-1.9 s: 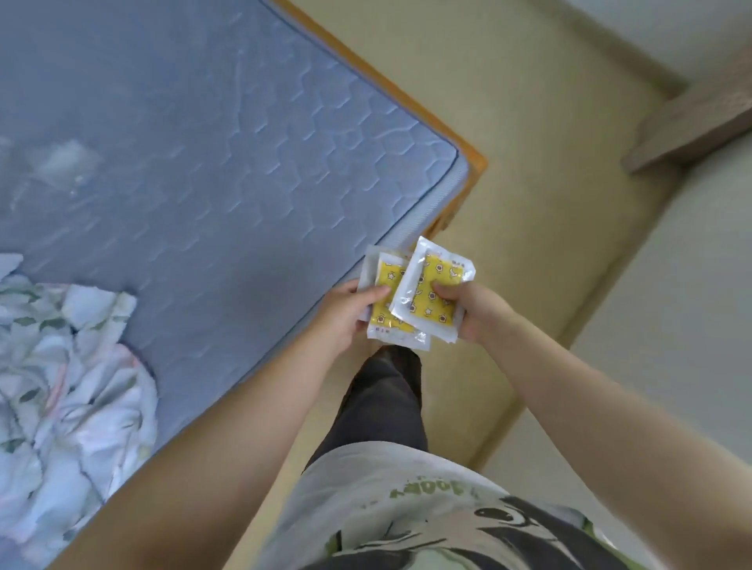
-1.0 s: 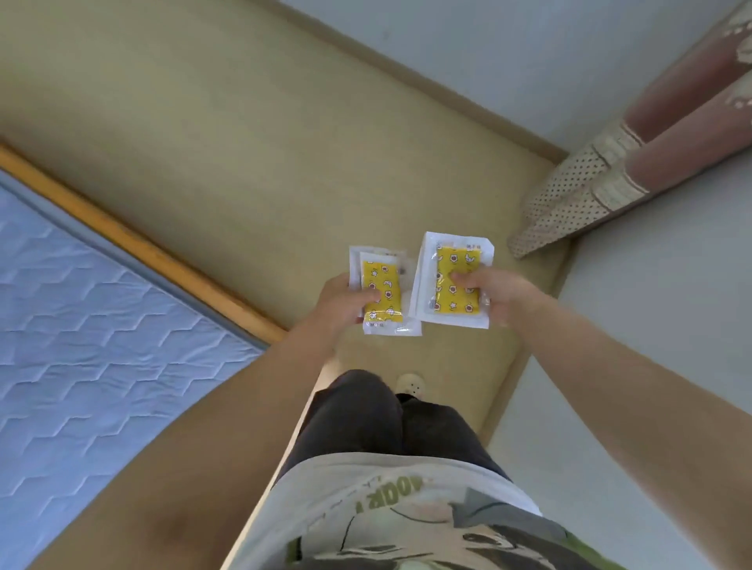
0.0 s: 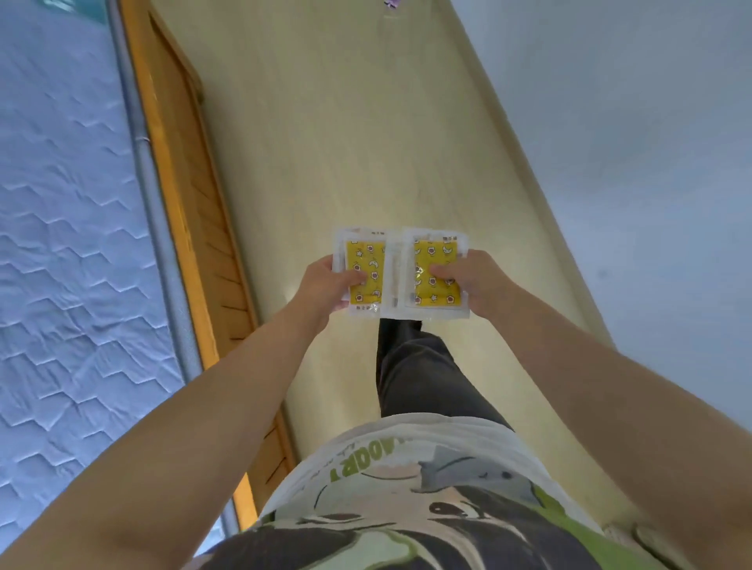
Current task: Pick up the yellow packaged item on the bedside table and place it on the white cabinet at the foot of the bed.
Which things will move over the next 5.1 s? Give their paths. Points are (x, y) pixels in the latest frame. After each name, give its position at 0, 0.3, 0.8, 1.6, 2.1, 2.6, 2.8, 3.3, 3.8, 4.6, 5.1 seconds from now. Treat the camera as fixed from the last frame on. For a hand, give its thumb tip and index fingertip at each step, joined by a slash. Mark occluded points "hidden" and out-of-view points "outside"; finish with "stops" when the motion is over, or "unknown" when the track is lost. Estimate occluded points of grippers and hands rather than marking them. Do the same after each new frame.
yellow packets in clear wrappers: (365, 273) (306, 103) outside outside outside outside outside outside outside outside outside
yellow packets in clear wrappers: (435, 273) (373, 94) outside outside outside outside outside outside outside outside outside
left hand: (367, 277)/(364, 263) (308, 108)/(302, 96) outside outside outside outside outside outside outside outside outside
right hand: (427, 272)/(431, 265) (365, 93)/(365, 93) outside outside outside outside outside outside outside outside outside

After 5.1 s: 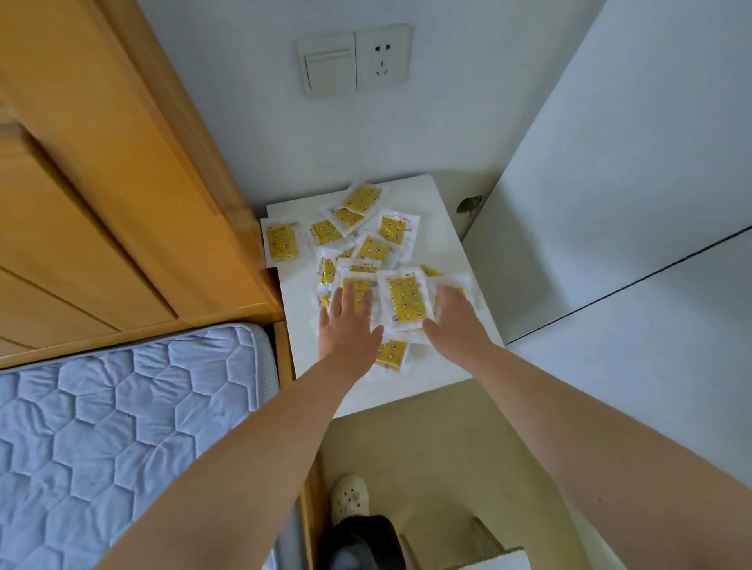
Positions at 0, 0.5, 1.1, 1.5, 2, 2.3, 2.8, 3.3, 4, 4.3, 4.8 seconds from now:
left hand: (379, 320)/(366, 282) outside unknown
right hand: (430, 319)/(438, 288) outside unknown

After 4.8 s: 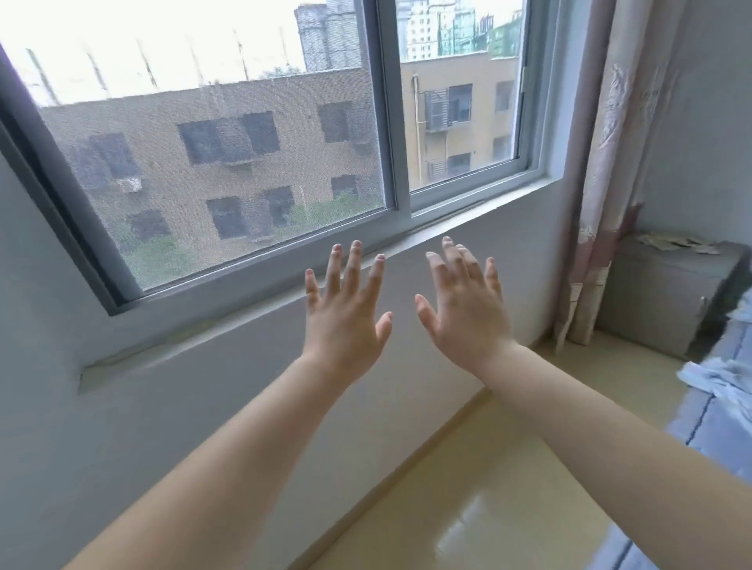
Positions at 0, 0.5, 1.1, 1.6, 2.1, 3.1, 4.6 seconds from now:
left hand: (390, 307)/(378, 246) (478, 219)/(479, 184) (615, 186)/(620, 160) (677, 165)/(687, 144) (720, 171)/(724, 155) (674, 238)/(672, 227) (655, 242)/(640, 236)
right hand: (419, 297)/(433, 257) (491, 223)/(509, 205) (632, 184)/(649, 166) (694, 156)/(711, 142) (741, 165)/outside (702, 231)/(707, 229) (709, 241)/(704, 239)

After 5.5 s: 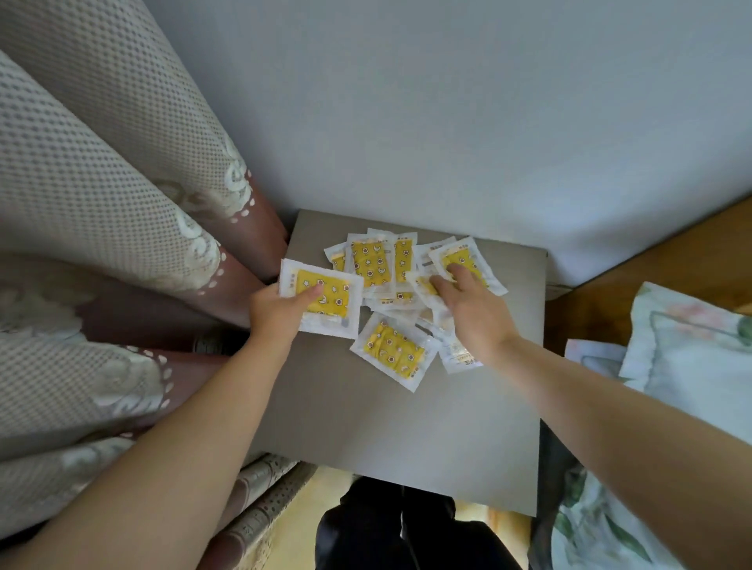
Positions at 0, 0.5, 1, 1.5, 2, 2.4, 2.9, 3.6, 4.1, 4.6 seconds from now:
yellow packets in clear wrappers: (322, 296) (367, 351) (255, 551) outside outside hidden hidden hidden hidden hidden
yellow packets in clear wrappers: (432, 288) (420, 335) (334, 522) outside outside hidden hidden hidden hidden hidden
left hand: (323, 288)/(315, 286) (365, 323)/(368, 320) (301, 536)/(316, 511) outside outside unknown
right hand: (465, 310)/(439, 275) (469, 354)/(443, 324) outside/(364, 556) outside outside unknown

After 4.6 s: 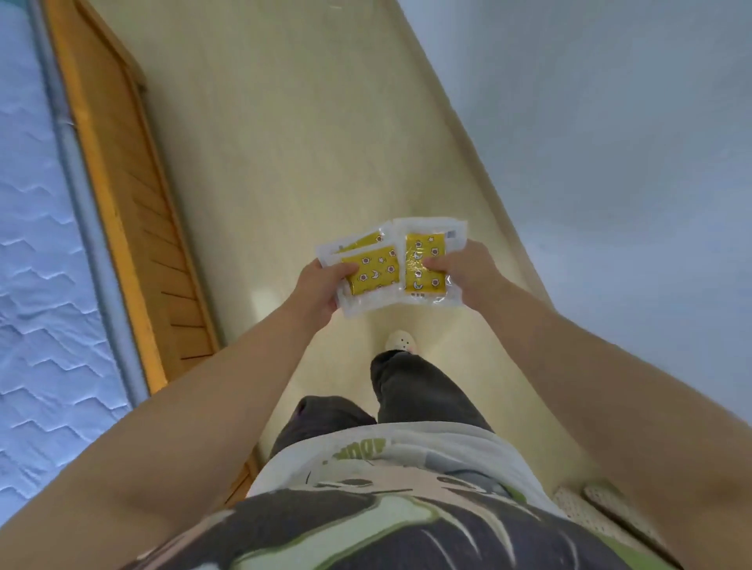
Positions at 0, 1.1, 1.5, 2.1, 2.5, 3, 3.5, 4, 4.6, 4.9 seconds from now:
yellow packets in clear wrappers: (369, 268) outside outside outside outside outside outside outside outside outside
yellow packets in clear wrappers: (428, 262) outside outside outside outside outside outside outside outside outside
left hand: (356, 270)/(356, 255) outside outside outside outside outside outside outside outside outside
right hand: (422, 268)/(428, 253) outside outside outside outside outside outside outside outside outside

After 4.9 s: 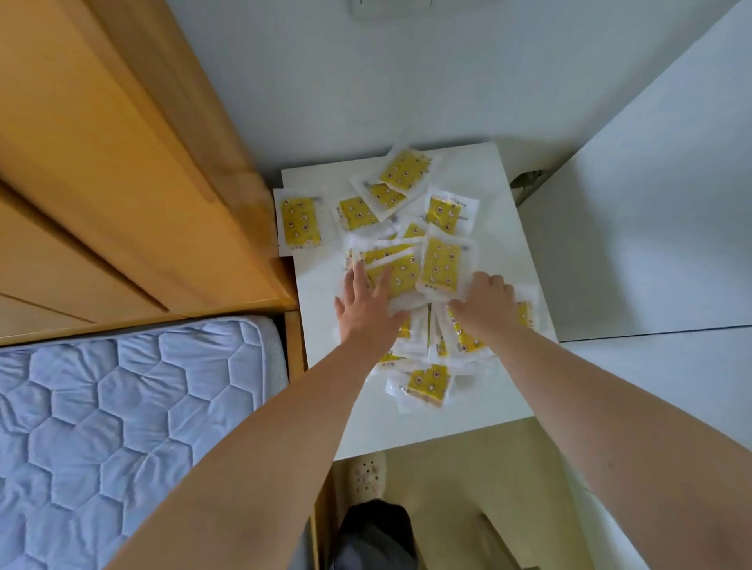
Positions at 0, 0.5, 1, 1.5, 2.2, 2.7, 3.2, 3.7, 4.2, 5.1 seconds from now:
yellow packets in clear wrappers: (392, 273) (408, 289) hidden hidden hidden hidden hidden hidden hidden hidden
left hand: (406, 307)/(385, 262) (415, 323)/(396, 262) unknown
right hand: (455, 296)/(478, 277) (471, 319)/(487, 275) unknown

